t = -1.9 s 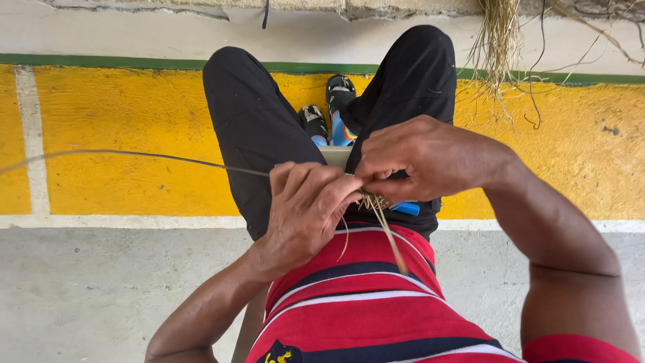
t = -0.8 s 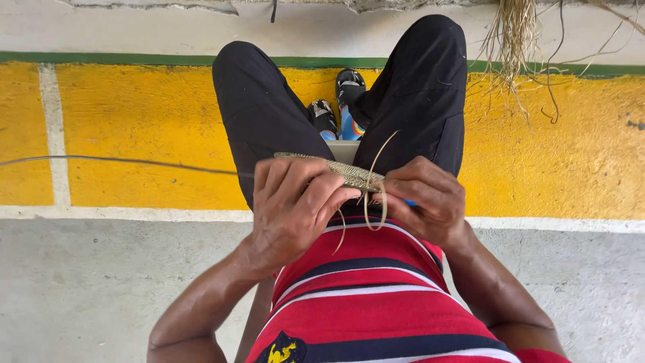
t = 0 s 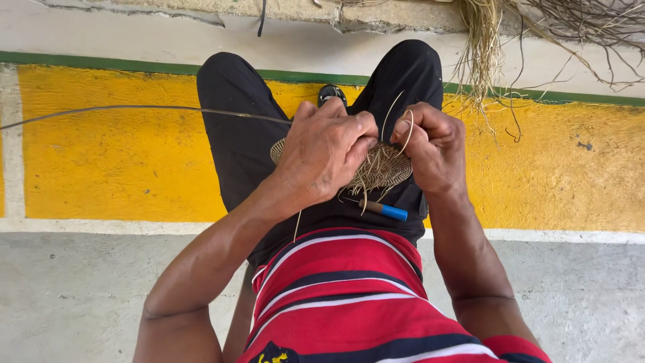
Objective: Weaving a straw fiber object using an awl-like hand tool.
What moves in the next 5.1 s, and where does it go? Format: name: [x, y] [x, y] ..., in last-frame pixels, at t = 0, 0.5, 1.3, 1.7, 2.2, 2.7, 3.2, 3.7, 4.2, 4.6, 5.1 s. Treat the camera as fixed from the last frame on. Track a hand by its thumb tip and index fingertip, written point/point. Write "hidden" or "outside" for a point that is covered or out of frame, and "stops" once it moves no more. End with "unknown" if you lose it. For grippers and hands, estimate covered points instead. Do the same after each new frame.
round woven straw disc: [348, 164] [341, 155] [340, 153] [338, 150] [342, 147] [323, 103] [349, 131] [353, 135] [359, 139] [357, 142] [353, 144]
awl with blue and brown handle: [380, 209] [380, 209] [380, 209] [380, 209] [380, 209] [364, 209] [359, 162] [362, 175] [365, 183] [369, 187] [371, 188]
thin pale straw strand: [410, 121] [412, 141] [397, 109] [398, 94] [405, 70] [330, 45] [393, 75] [391, 107] [397, 127] [397, 66] [391, 75]
left hand: [371, 145]/[372, 140] [362, 137]/[388, 134] [371, 130]/[390, 131] [360, 112]/[374, 114] [353, 100]/[376, 99] [324, 84]/[311, 77] [337, 135]/[325, 122] [341, 147]/[334, 140] [346, 160]/[339, 154] [347, 159]/[340, 148] [347, 167]/[338, 153]
right hand: [403, 122]/[402, 135] [401, 107]/[393, 115] [435, 37]/[418, 42] [546, 3]/[518, 19] [395, 123]/[399, 116] [364, 218]/[366, 201] [357, 164]/[355, 139] [364, 177]/[357, 152] [368, 183]/[358, 161] [373, 178]/[355, 157] [373, 179]/[356, 161]

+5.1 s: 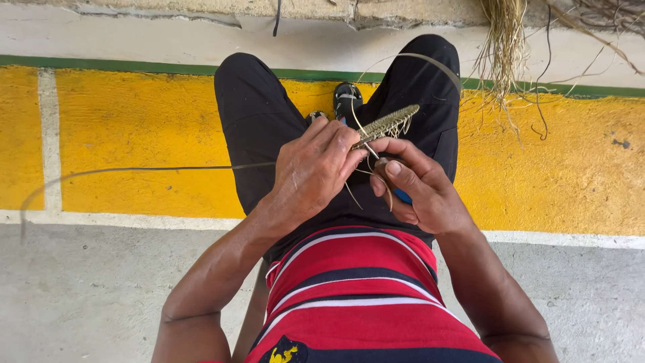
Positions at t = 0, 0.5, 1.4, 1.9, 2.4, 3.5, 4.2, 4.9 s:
round woven straw disc: [371, 130] [374, 132] [370, 120] [376, 162] [347, 180] [362, 168] [354, 145] [357, 138]
awl with blue and brown handle: [389, 175] [381, 172] [395, 175] [398, 202] stops
thin pale straw strand: [411, 55] [411, 62] [358, 81] [422, 77] [425, 141] [406, 100] [421, 87] [427, 66]
left hand: [364, 154]/[355, 140] [362, 155]/[367, 135] [363, 134]/[358, 111] [382, 157]/[377, 133] [365, 209]/[339, 197] [369, 159]/[360, 145] [369, 103]/[388, 96] [376, 96]/[399, 91]
right hand: [391, 167]/[374, 148] [383, 170]/[371, 150] [388, 184]/[391, 155] [413, 185]/[419, 174] [388, 206]/[391, 192] [391, 171]/[392, 149] [512, 43]/[491, 49] [409, 108]/[417, 104]

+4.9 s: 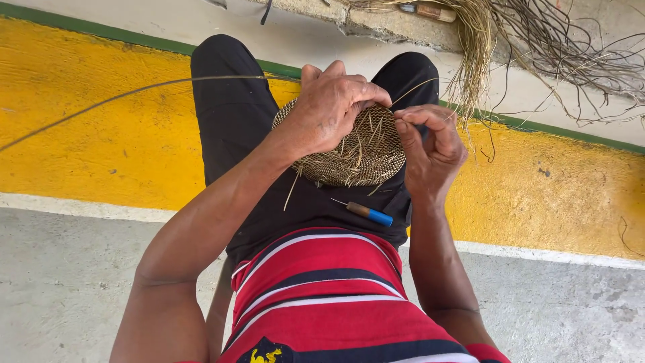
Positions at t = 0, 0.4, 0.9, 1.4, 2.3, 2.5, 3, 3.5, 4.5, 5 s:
thin pale straw strand: [418, 86] [424, 86] [419, 139] [395, 75] [407, 78] [408, 64] [420, 76] [419, 79] [388, 96] [380, 69]
left hand: [364, 107]/[387, 105] [365, 106]/[387, 105] [368, 111]/[394, 109] [370, 113]/[392, 112] [369, 100]/[381, 90] [369, 100]/[383, 103] [374, 98]/[385, 101] [375, 100]/[384, 104] [369, 97]/[381, 101] [372, 89]/[383, 94]
right hand: [396, 121]/[405, 117] [391, 117]/[397, 117] [397, 111]/[394, 108] [427, 54]/[418, 48] [480, 14]/[471, 9] [429, 113]/[436, 107] [405, 114]/[415, 110] [401, 114]/[411, 108] [392, 90]/[386, 84] [388, 21]/[396, 43]

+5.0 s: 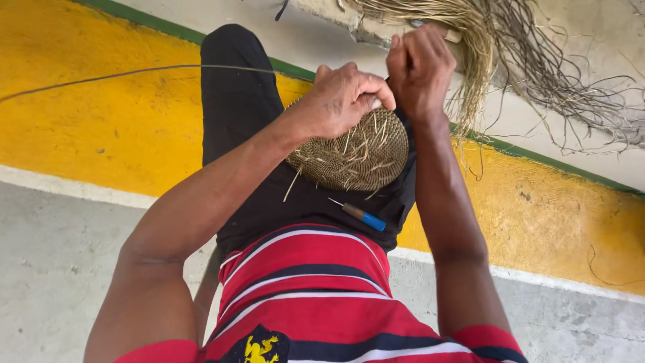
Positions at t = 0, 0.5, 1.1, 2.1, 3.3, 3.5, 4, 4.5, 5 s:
round woven straw disc: [347, 146] [344, 149] [340, 151] [346, 150] [348, 151] [344, 151] [342, 151] [350, 159] [349, 158]
thin pale straw strand: [388, 83] [400, 76] [416, 86] [382, 78] [413, 70] [413, 79] [401, 102] [376, 106] [397, 88]
left hand: [380, 100]/[390, 107] [378, 108]/[384, 113] [379, 106]/[384, 110] [379, 110]/[387, 113] [369, 107]/[378, 110] [368, 106]/[378, 107] [370, 106]/[379, 106] [366, 124]/[383, 124] [365, 118]/[376, 118]
right hand: [400, 39]/[405, 60] [395, 113]/[407, 102] [387, 118]/[393, 116] [398, 96]/[393, 80] [402, 122]/[413, 107] [387, 119]/[395, 110] [373, 122]/[378, 118] [379, 123]/[371, 115] [391, 103]/[382, 96]

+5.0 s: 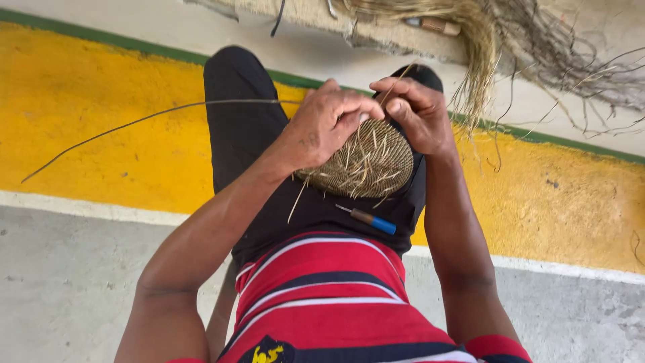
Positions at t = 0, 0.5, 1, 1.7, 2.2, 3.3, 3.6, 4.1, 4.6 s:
round woven straw disc: [353, 157] [357, 158] [341, 153] [339, 153] [337, 154] [351, 173] [352, 177] [358, 184] [348, 175]
thin pale straw strand: [397, 81] [379, 104] [419, 103] [423, 123] [415, 135] [372, 144] [380, 144] [410, 162] hidden
left hand: [366, 116]/[376, 115] [373, 118]/[375, 115] [381, 130]/[386, 127] [372, 125]/[390, 126] [373, 130]/[389, 126] [356, 168]/[380, 165] [358, 170]/[380, 167] [356, 182]/[375, 172] [358, 164]/[369, 148]
right hand: [391, 98]/[383, 91] [394, 66]/[404, 95] [404, 148]/[416, 135] [387, 136]/[394, 134] [380, 138]/[387, 133] [390, 137]/[382, 132] [405, 111]/[421, 143] [426, 126]/[430, 124] [358, 179]/[364, 163]

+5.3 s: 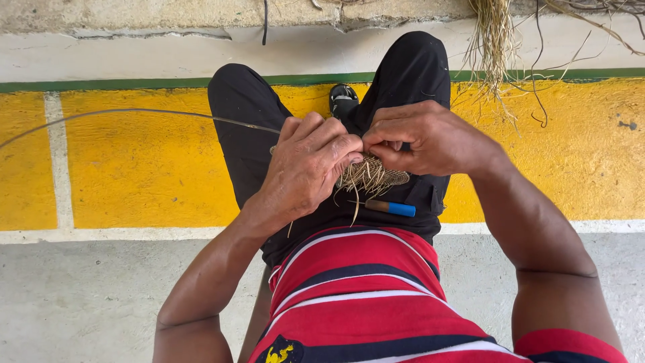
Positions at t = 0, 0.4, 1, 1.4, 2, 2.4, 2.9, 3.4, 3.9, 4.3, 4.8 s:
round woven straw disc: [351, 169] [352, 158] [336, 159] [340, 158] [342, 147] [306, 111] [344, 132] [345, 126] [352, 130] [358, 131] [345, 136]
awl with blue and brown handle: [387, 207] [387, 207] [387, 207] [387, 207] [387, 207] [381, 205] [375, 183] [355, 165] [372, 172] [375, 173] [348, 182]
left hand: [360, 162]/[361, 148] [354, 138]/[358, 114] [336, 131]/[347, 123] [352, 142]/[354, 121] [342, 133]/[334, 108] [284, 113]/[274, 103] [332, 148]/[325, 131] [327, 140]/[323, 126] [336, 146]/[333, 128] [334, 156]/[341, 136] [311, 139]/[306, 124]
right hand: [374, 155]/[365, 147] [372, 154]/[371, 135] [365, 145]/[358, 130] [369, 138]/[366, 127] [362, 132]/[359, 117] [384, 202]/[383, 187] [371, 197]/[375, 161] [352, 173]/[353, 146] [359, 177]/[358, 149] [358, 176]/[357, 149] [478, 81]/[468, 84]

